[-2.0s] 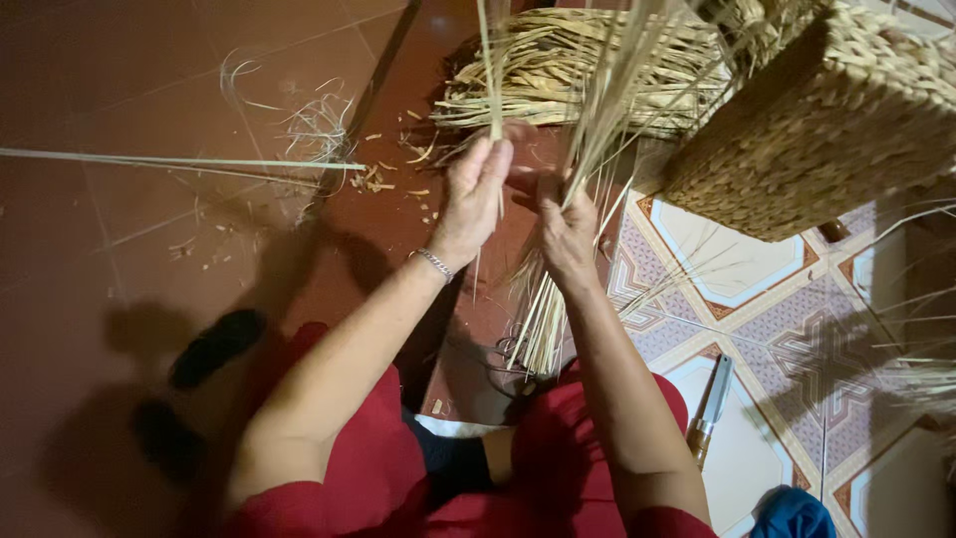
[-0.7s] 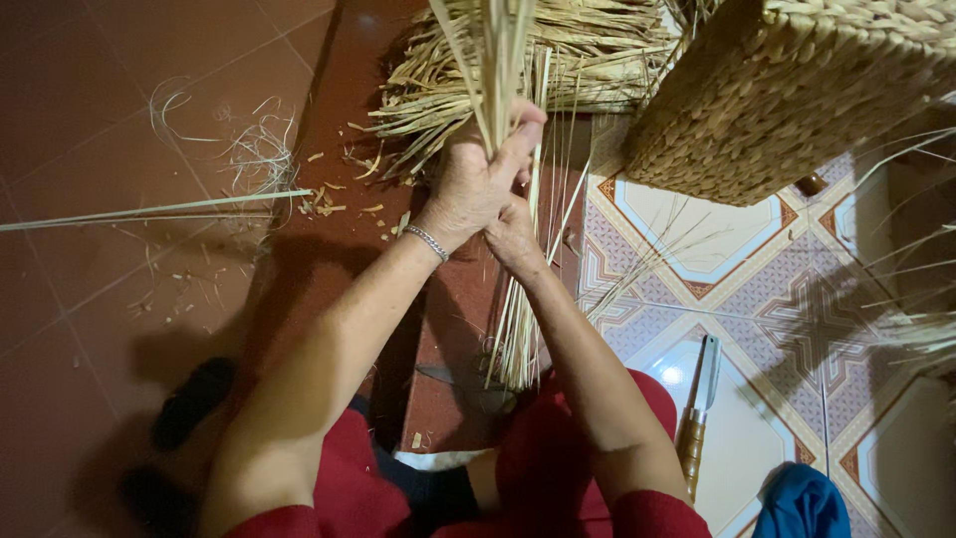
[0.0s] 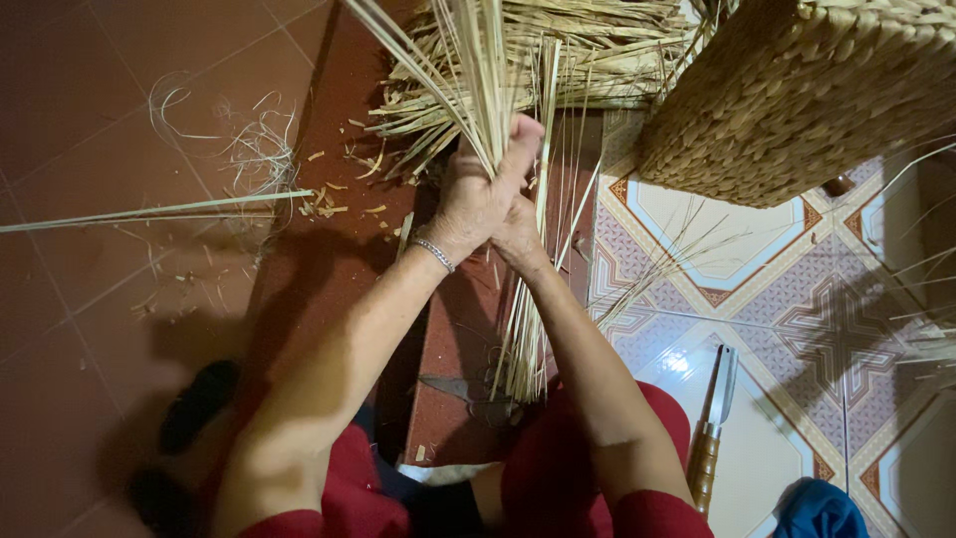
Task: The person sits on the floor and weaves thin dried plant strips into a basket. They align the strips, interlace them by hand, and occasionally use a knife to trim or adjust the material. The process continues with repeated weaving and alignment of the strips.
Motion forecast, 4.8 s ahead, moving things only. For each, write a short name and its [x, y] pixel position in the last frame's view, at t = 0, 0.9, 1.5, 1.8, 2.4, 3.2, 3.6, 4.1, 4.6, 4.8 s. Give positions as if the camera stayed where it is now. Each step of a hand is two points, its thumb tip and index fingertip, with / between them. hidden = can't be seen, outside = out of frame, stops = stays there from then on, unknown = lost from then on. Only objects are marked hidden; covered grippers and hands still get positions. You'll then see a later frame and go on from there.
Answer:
long bundle of pale thin strips: [493, 149] [325, 128] [240, 180] [281, 195] [264, 204] [200, 202] [241, 217] [262, 229] [257, 218] [287, 206]
left hand: [531, 148]/[532, 141] [329, 78]/[367, 116] [218, 140]/[273, 171] [287, 162]/[335, 199] [231, 167]/[293, 209] [135, 166]/[206, 191] [185, 180]/[259, 220] [215, 187]/[283, 236] [224, 174]/[284, 219] [293, 176]/[340, 217]
right hand: [461, 209]/[465, 196] [446, 270]/[455, 261] [597, 270]/[585, 269] [516, 304]/[519, 287] [611, 272]/[609, 285] [402, 439]/[415, 420] [581, 310]/[584, 300] [547, 306]/[545, 317] [569, 299]/[572, 286] [506, 349]/[555, 290]

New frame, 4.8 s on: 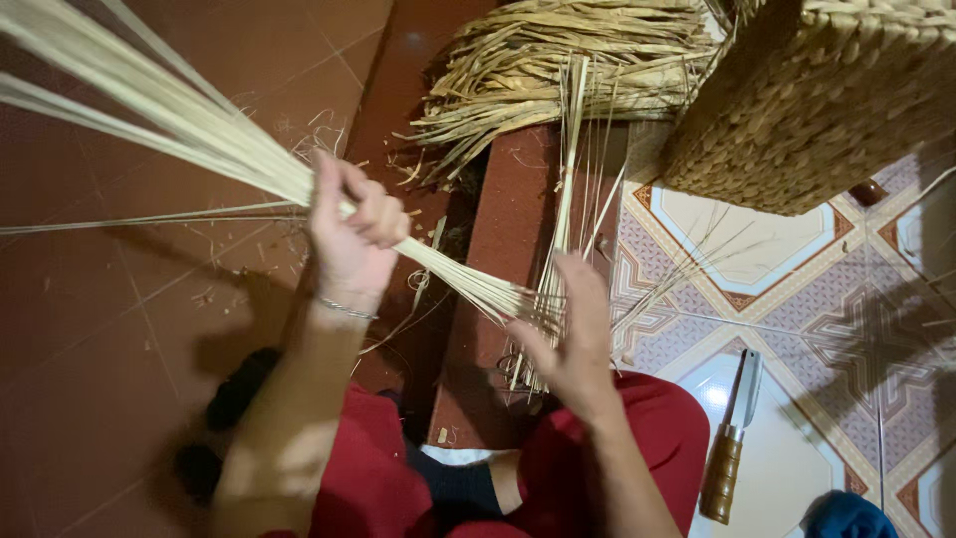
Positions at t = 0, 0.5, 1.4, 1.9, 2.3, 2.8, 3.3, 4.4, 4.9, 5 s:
long bundle of pale thin strips: [306, 187] [408, 148] [426, 152] [421, 103] [520, 121] [528, 142] [459, 140] [383, 304] [391, 277] [386, 279]
left hand: [312, 160]/[354, 197] [421, 165]/[436, 155] [443, 164]/[448, 155] [435, 117]/[454, 122] [534, 117]/[553, 128] [551, 153]/[555, 141] [486, 123]/[503, 101] [460, 298]/[462, 307] [436, 269]/[443, 273] [439, 264]/[446, 268]
right hand: [514, 325]/[559, 264] [497, 309]/[478, 319] [484, 305]/[464, 317] [448, 314]/[444, 306] [482, 253]/[477, 233] [474, 246]/[465, 238] [487, 236]/[479, 234] [595, 393]/[594, 384] [740, 514]/[741, 505] [680, 464]/[684, 455]

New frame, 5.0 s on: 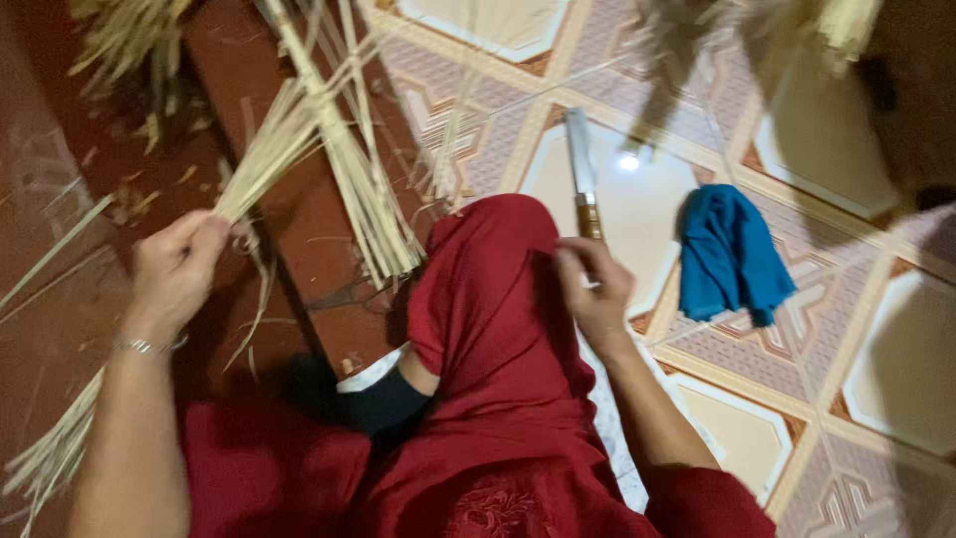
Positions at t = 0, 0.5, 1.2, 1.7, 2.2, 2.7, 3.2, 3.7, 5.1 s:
long bundle of pale thin strips: [172, 276] [149, 277] [120, 289] [148, 286] [158, 309] [174, 322] [142, 347] [135, 368] [139, 371]
dark metal scissors: [358, 291] [358, 291] [360, 284] [337, 294] [351, 187] [357, 193] [347, 211] [333, 231] [347, 243]
left hand: [220, 224]/[237, 222] [190, 220]/[212, 222] [155, 225]/[181, 227] [180, 215]/[202, 207] [224, 240]/[243, 243] [245, 266]/[263, 275] [219, 288]/[236, 296] [209, 308]/[227, 317] [212, 291]/[228, 289]
right hand: [564, 254]/[564, 245] [364, 215]/[338, 199] [411, 278]/[393, 261] [376, 303]/[367, 267] [400, 207]/[372, 176] [388, 221]/[377, 172] [374, 227]/[365, 208] [356, 242]/[350, 210] [348, 255]/[358, 218]

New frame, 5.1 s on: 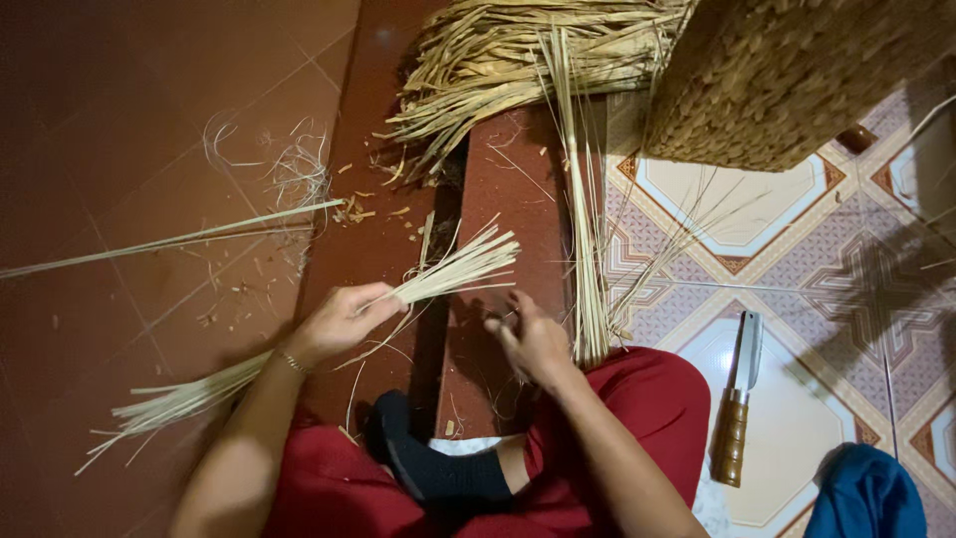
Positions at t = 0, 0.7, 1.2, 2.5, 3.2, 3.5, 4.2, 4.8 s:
long bundle of pale thin strips: [314, 336] [378, 284] [250, 215] [557, 296] [502, 320] [513, 298] [534, 294] [572, 304]
dark metal scissors: [508, 318] [479, 347] [500, 360] stops
left hand: [395, 304]/[401, 307] [435, 267]/[427, 256] [273, 192]/[303, 213] [602, 328]/[627, 330] [540, 315]/[598, 292] [561, 328]/[623, 315] [580, 304]/[628, 298] [608, 292]/[617, 283]
right hand: [494, 326]/[514, 300] [479, 355]/[474, 332] [483, 321]/[494, 305] [650, 398]/[685, 358] [546, 367]/[583, 317] [587, 314]/[596, 298] [600, 323]/[604, 296] [605, 322]/[612, 313]

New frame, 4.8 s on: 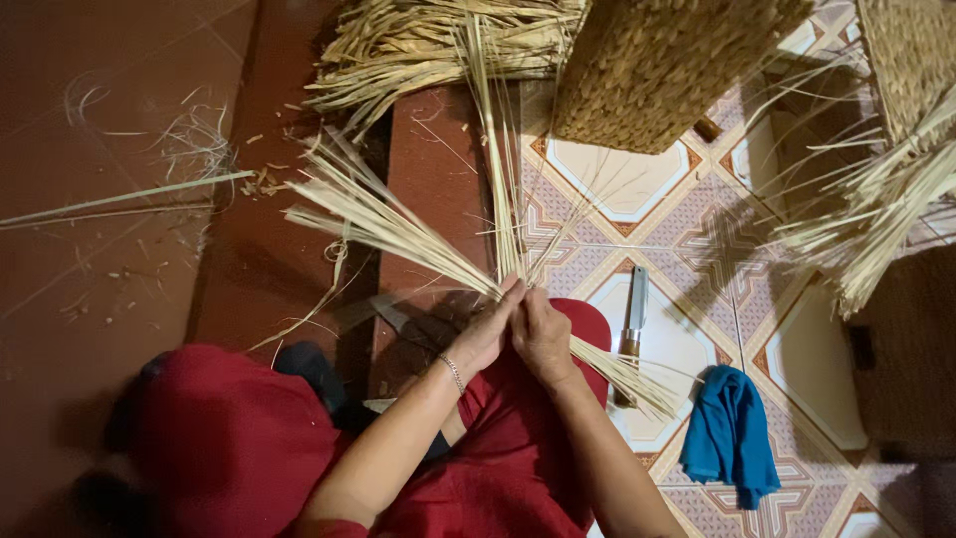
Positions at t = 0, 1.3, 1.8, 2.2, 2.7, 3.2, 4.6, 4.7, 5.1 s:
long bundle of pale thin strips: [485, 287] [509, 322] [508, 340] [527, 337] [541, 323] [550, 315] [558, 342] [559, 324] [558, 337]
left hand: [517, 274]/[524, 267] [423, 283]/[482, 258] [412, 285]/[467, 261] [426, 281]/[483, 262] [456, 263]/[497, 255] [458, 249]/[454, 244] [393, 262]/[440, 235] [397, 261]/[448, 236] [386, 264]/[440, 238]
right hand: [515, 301]/[520, 293] [451, 281]/[464, 259] [433, 305]/[455, 266] [456, 293]/[471, 262] [481, 276]/[477, 270] [500, 272]/[503, 278] [425, 264]/[439, 230] [432, 247]/[446, 217] [430, 243]/[438, 215]

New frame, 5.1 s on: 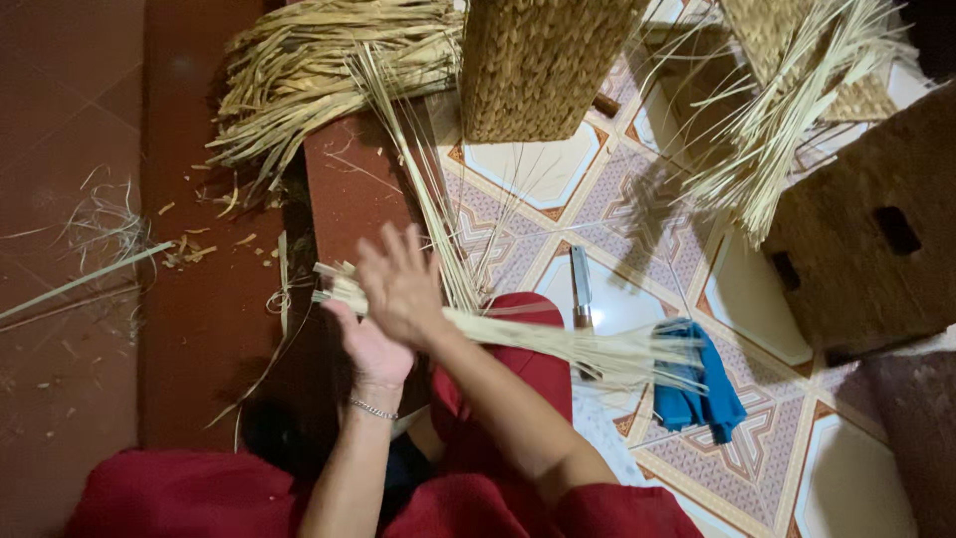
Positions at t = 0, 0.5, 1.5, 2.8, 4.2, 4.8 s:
long bundle of pale thin strips: [508, 332] [508, 338] [439, 321] [425, 286] [278, 291] [286, 268]
left hand: [320, 303]/[373, 265] [320, 308]/[371, 262] [254, 281]/[291, 274] [372, 298]/[428, 273] [389, 295]/[435, 269] [362, 299]/[415, 272]
right hand: [361, 273]/[366, 243] [359, 267]/[367, 237] [481, 341]/[483, 315] [417, 271]/[427, 246] [413, 295]/[412, 252] [399, 289]/[411, 251]

